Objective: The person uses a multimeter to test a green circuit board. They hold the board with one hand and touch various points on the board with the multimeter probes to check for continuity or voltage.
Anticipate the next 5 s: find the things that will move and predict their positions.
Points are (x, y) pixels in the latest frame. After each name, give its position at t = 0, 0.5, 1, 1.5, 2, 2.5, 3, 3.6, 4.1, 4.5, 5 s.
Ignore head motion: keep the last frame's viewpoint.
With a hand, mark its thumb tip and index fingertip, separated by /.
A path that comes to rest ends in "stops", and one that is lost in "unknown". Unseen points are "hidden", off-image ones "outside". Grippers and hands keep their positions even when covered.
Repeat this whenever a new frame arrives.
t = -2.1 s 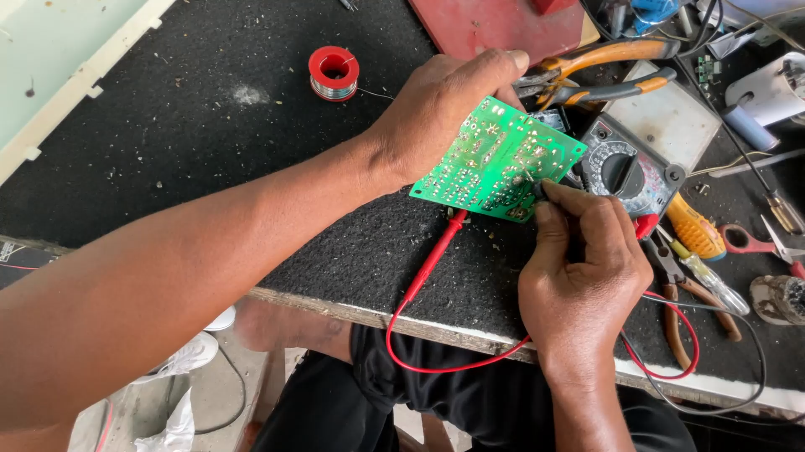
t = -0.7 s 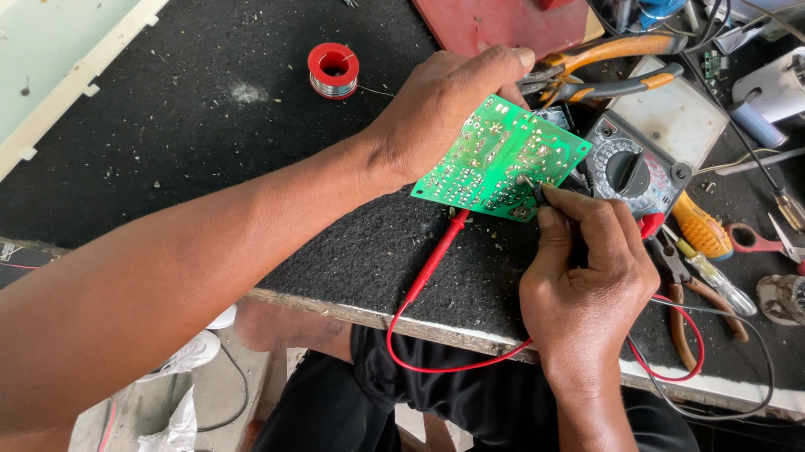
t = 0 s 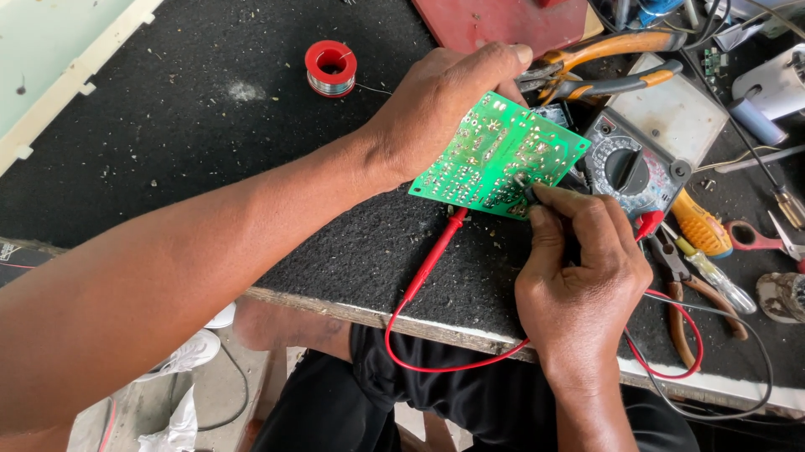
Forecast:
black multimeter probe: (547, 208) (546, 213) (544, 214) (514, 233) (529, 223) (525, 226) stops
right hand: (548, 205)/(540, 194) (550, 211)/(537, 197) (548, 211)/(535, 197) (492, 227)/(500, 216) (503, 213)/(520, 200) (500, 215)/(516, 203) stops

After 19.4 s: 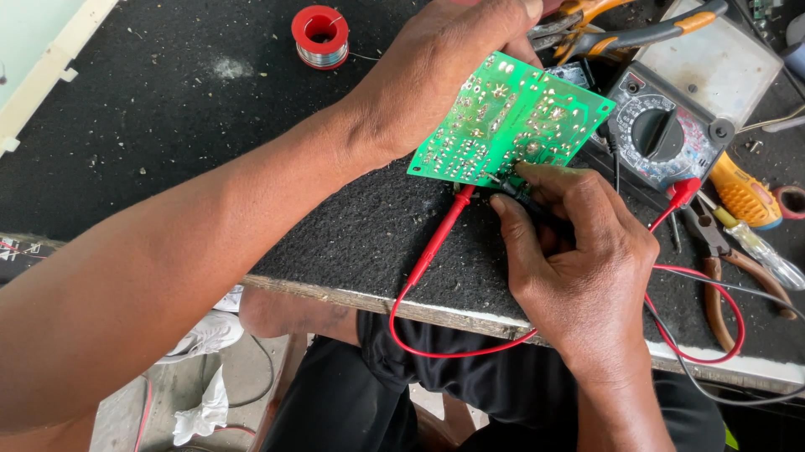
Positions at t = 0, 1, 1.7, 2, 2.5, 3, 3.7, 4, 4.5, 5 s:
black multimeter probe: (532, 206) (531, 206) (532, 205) (532, 207) (538, 199) (533, 193) (549, 192) (541, 187) stops
left hand: (527, 3)/(528, 91) (527, 4)/(525, 89) (527, 1)/(528, 91) (539, 5)/(531, 94) outside/(549, 86) outside/(541, 83) (525, 2)/(535, 84) (526, 0)/(537, 85) stops
right hand: (505, 195)/(526, 178) (504, 196)/(525, 178) (506, 196)/(526, 176) (506, 196)/(526, 178) (510, 192)/(530, 169) (508, 192)/(526, 170) (531, 185)/(537, 170) (529, 184)/(530, 150) (527, 188)/(529, 165) (523, 191)/(525, 165)

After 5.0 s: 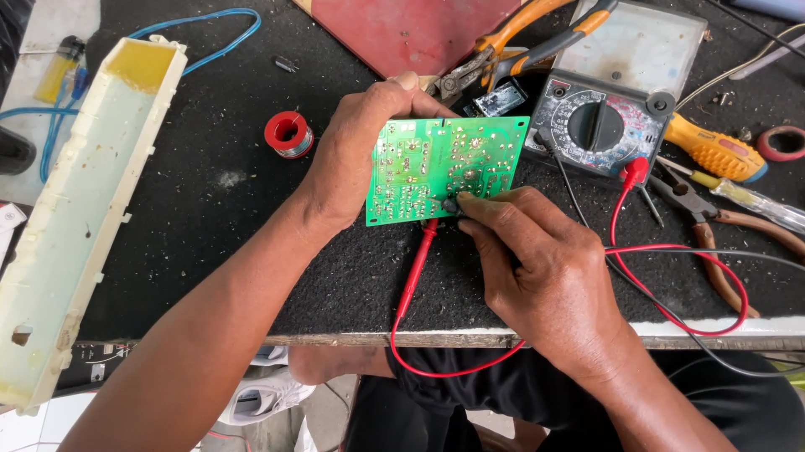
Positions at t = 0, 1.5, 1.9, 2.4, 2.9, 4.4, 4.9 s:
black multimeter probe: (473, 217) (474, 215) (477, 213) (480, 212) (490, 207) (473, 223) (467, 229)
left hand: (408, 83)/(460, 132) (408, 80)/(457, 130) (407, 79)/(456, 131) (408, 80)/(458, 133) (407, 81)/(457, 133) (403, 75)/(443, 120) (400, 75)/(440, 116)
right hand: (466, 224)/(458, 203) (470, 220)/(462, 199) (474, 217)/(468, 197) (480, 211)/(472, 196) (486, 206)/(480, 190) (469, 227)/(460, 202) (464, 232)/(458, 213)

